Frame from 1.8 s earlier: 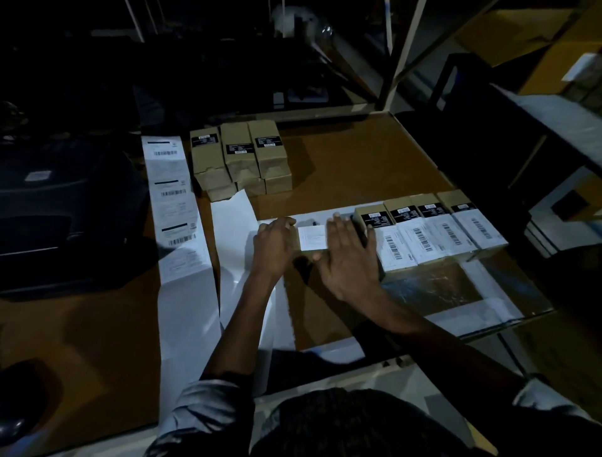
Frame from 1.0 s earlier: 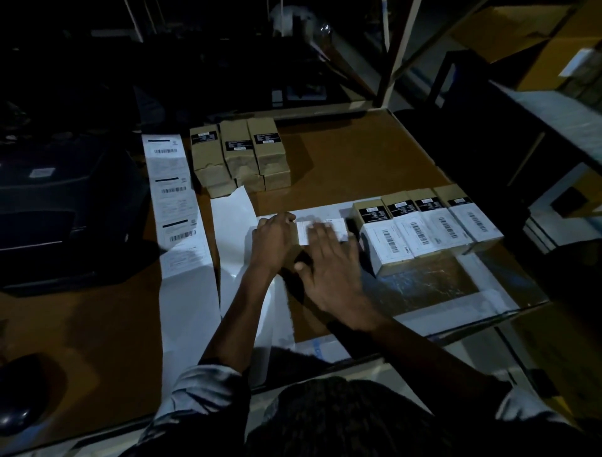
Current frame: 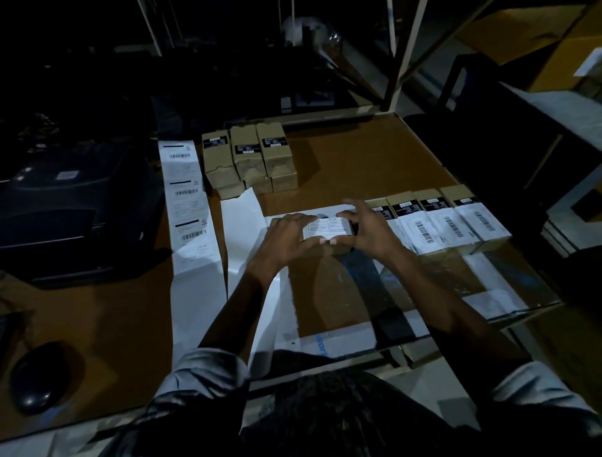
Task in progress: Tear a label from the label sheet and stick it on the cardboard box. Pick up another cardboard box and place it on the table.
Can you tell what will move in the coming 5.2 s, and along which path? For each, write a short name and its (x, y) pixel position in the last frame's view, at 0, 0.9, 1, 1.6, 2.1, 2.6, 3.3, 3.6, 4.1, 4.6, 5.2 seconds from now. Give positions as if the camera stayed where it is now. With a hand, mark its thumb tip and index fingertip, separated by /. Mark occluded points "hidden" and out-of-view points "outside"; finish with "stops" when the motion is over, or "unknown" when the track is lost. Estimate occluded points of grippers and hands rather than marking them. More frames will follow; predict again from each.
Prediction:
cardboard box with white label: (325, 234) (325, 233) (324, 232) (326, 232) (331, 242) (369, 238) (467, 197) (476, 199) (481, 200) stops
left hand: (325, 238)/(317, 215) (313, 246)/(316, 215) (314, 245)/(316, 214) (338, 243)/(316, 222) (318, 258)/(322, 226) (361, 235)/(366, 208) (406, 256)/(405, 233) (409, 250)/(404, 236) (403, 254)/(402, 240) (302, 217)/(292, 209) (246, 178)/(249, 148)
right hand: (333, 246)/(344, 204) (335, 247)/(343, 203) (325, 246)/(342, 204) (352, 244)/(349, 197) (348, 233)/(353, 209) (383, 245)/(395, 219) (474, 220)/(501, 212) (479, 221)/(510, 212) (483, 228)/(517, 211) (323, 199)/(328, 177) (269, 161)/(276, 152)

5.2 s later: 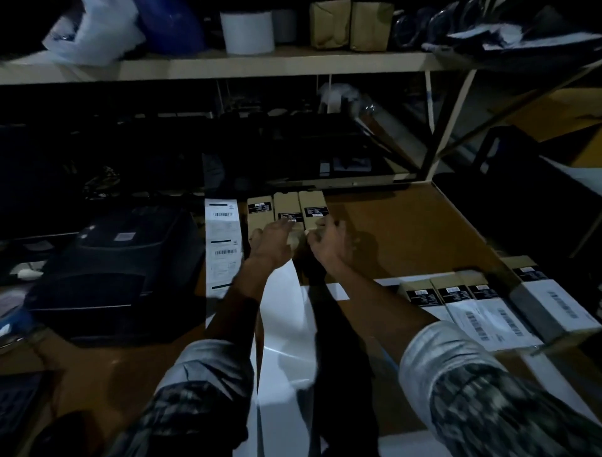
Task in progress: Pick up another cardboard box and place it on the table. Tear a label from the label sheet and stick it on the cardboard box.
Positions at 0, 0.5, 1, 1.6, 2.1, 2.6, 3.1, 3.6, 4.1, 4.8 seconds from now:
cardboard box with black sticker: (314, 209) (316, 210) (335, 237) (362, 325) (360, 355) (345, 343) (337, 346) (349, 346) stops
white barcode shipping label: (221, 296) (221, 296) (221, 296) (221, 296) (221, 296) (221, 296) (221, 296) (231, 306) (233, 304) (242, 297)
long white label sheet strip: (224, 269) (224, 269) (224, 269) (224, 269) (224, 269) (224, 269) (224, 269) (198, 389) (156, 401) (164, 340)
left hand: (287, 247)/(292, 218) (282, 250)/(291, 218) (318, 280)/(310, 235) (386, 356)/(350, 311) (379, 397)/(346, 356) (323, 361)/(324, 350) (309, 362)/(290, 318) (221, 348)/(226, 329) (223, 339)/(226, 325) (247, 328)/(242, 317)
right hand: (311, 233)/(318, 224) (311, 231)/(331, 215) (332, 252)/(357, 242) (376, 315)/(382, 318) (387, 333)/(390, 329) (375, 357)/(385, 333) (371, 342)/(379, 319) (253, 341)/(258, 333) (230, 334)/(235, 334) (250, 328)/(241, 323)

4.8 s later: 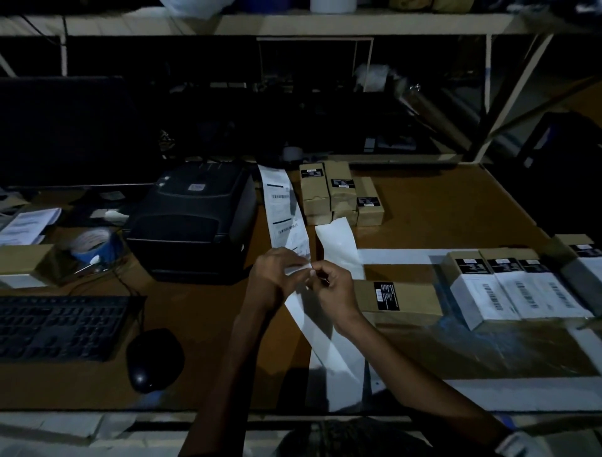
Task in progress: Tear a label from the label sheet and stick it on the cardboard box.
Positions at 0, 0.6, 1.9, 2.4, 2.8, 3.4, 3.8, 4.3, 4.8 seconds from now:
white barcode shipping label: (294, 253) (291, 265) (280, 273) (282, 269) (279, 268) (279, 266) (279, 257) (275, 253) (282, 258)
long white label sheet strip: (291, 237) (288, 244) (275, 246) (277, 242) (276, 241) (275, 235) (276, 227) stops
left hand: (311, 270)/(305, 262) (310, 289)/(309, 289) (298, 287)/(295, 293) (301, 290)/(304, 295) (299, 291)/(304, 291) (303, 291)/(300, 291) (302, 277)/(302, 271) (316, 286)/(309, 269) (313, 289)/(308, 274)
right hand: (309, 274)/(301, 268) (305, 293)/(302, 290) (305, 301)/(302, 288) (300, 300)/(306, 273) (300, 299)/(300, 280) (303, 297)/(302, 278) (308, 290)/(311, 283) (312, 291)/(315, 287) (311, 296)/(313, 291)

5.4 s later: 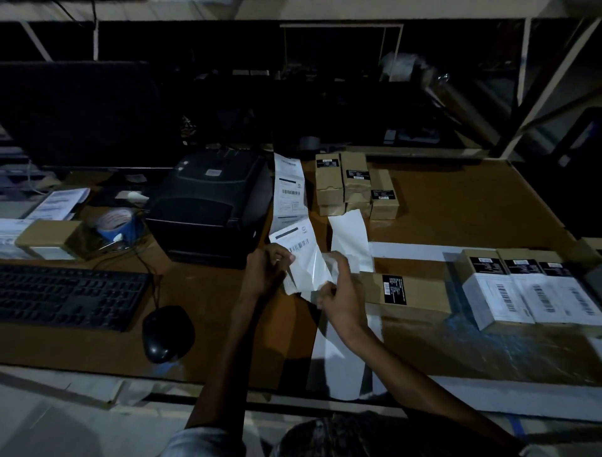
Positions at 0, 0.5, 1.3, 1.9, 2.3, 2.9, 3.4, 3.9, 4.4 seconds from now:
white barcode shipping label: (301, 252) (271, 240) (306, 208) (383, 214) (418, 262) (446, 308) (428, 289) (419, 301) (423, 303)
long white label sheet strip: (289, 212) (298, 267) (286, 239) stops
left hand: (293, 257)/(289, 262) (237, 214)/(243, 216) (287, 206)/(289, 205) (371, 263)/(372, 249) (396, 239)/(381, 217) (445, 265)/(434, 254) (433, 255)/(434, 255) (432, 265)/(429, 266) (431, 272)/(425, 274)
right hand: (328, 287)/(324, 256) (318, 297)/(315, 282) (329, 219)/(316, 237) (392, 248)/(384, 248) (432, 282)/(431, 282) (457, 320)/(459, 327) (428, 316)/(444, 306) (418, 318)/(434, 317) (422, 323)/(432, 318)

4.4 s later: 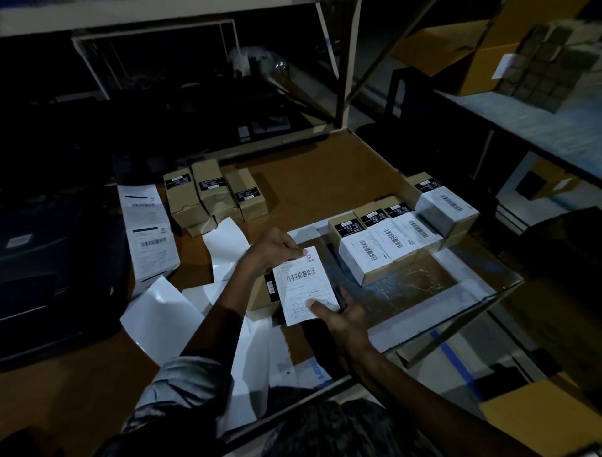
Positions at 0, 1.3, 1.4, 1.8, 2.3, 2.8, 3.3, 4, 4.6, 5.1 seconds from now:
white barcode shipping label: (306, 285) (307, 288) (307, 288) (307, 288) (306, 289) (305, 290) (299, 284) (294, 279) stops
left hand: (304, 253)/(301, 257) (307, 257)/(301, 258) (307, 257)/(301, 259) (306, 268)/(303, 261) (308, 265)/(289, 244) (277, 271)/(261, 248) (262, 272)/(262, 257) stops
right hand: (309, 306)/(317, 296) (310, 307)/(316, 293) (310, 308)/(316, 293) (311, 308)/(317, 293) (313, 303)/(326, 292) (313, 290)/(334, 259) (290, 288)/(302, 258) (277, 298)/(288, 264) (276, 296)/(284, 264) (284, 298)/(292, 265)

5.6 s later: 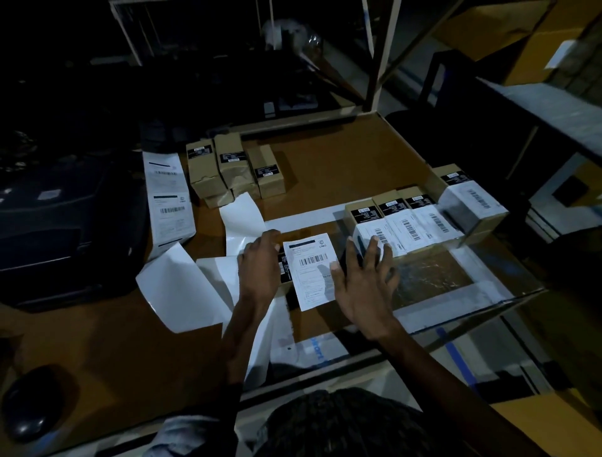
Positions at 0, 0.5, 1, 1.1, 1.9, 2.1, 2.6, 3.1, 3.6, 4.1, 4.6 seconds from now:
left hand: (276, 253)/(276, 235) (298, 249)/(297, 243) (299, 248)/(295, 244) (299, 248)/(296, 243) (295, 249)/(291, 250) (289, 252)/(287, 251) (290, 248)/(288, 254) (288, 250)/(288, 254) (288, 248)/(289, 253) (290, 247)/(290, 256) (289, 247)/(290, 258)
right hand: (335, 261)/(351, 237) (324, 251)/(315, 238) (318, 251)/(310, 237) (318, 251)/(311, 236) (315, 239)/(315, 241) (307, 241)/(312, 244) (311, 240)/(313, 244) (292, 250)/(300, 250) (302, 243)/(315, 246) (327, 240)/(329, 244) (315, 245)/(315, 246)

